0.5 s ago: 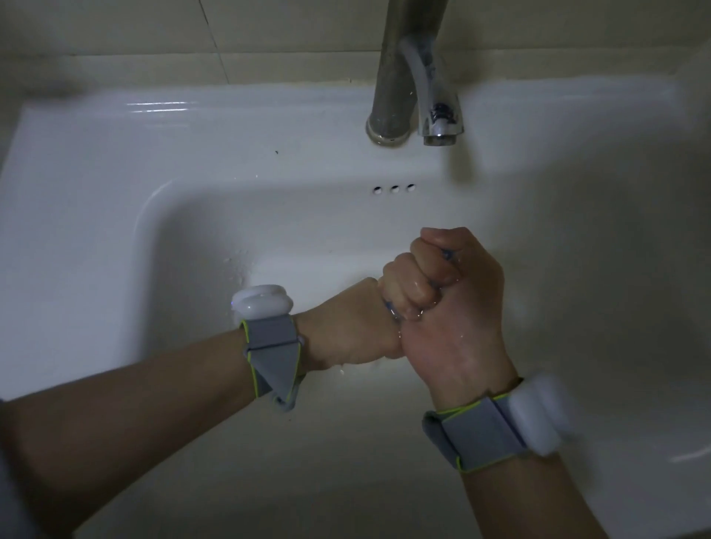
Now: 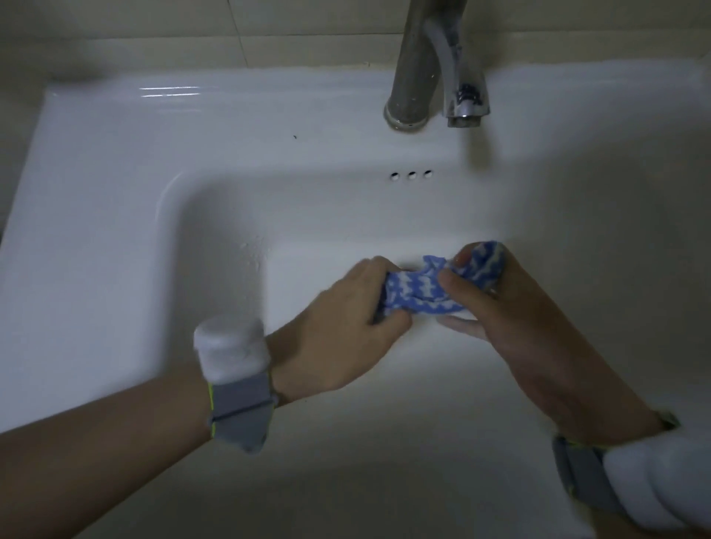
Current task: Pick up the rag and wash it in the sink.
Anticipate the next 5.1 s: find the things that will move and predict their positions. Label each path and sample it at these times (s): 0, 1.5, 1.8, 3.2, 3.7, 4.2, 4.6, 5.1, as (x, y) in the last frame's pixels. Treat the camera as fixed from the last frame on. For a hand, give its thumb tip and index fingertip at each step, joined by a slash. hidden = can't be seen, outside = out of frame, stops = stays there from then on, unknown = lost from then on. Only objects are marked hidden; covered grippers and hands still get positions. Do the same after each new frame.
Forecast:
blue and white zigzag rag: (431, 287) (324, 234) (283, 242) hidden hidden (1, 376) (77, 317) (74, 356)
left hand: (415, 303)/(407, 292) (164, 132)/(197, 148) (329, 131)/(346, 147) unknown
right hand: (436, 273)/(451, 270) (535, 225)/(537, 225) (300, 179)/(303, 116) unknown

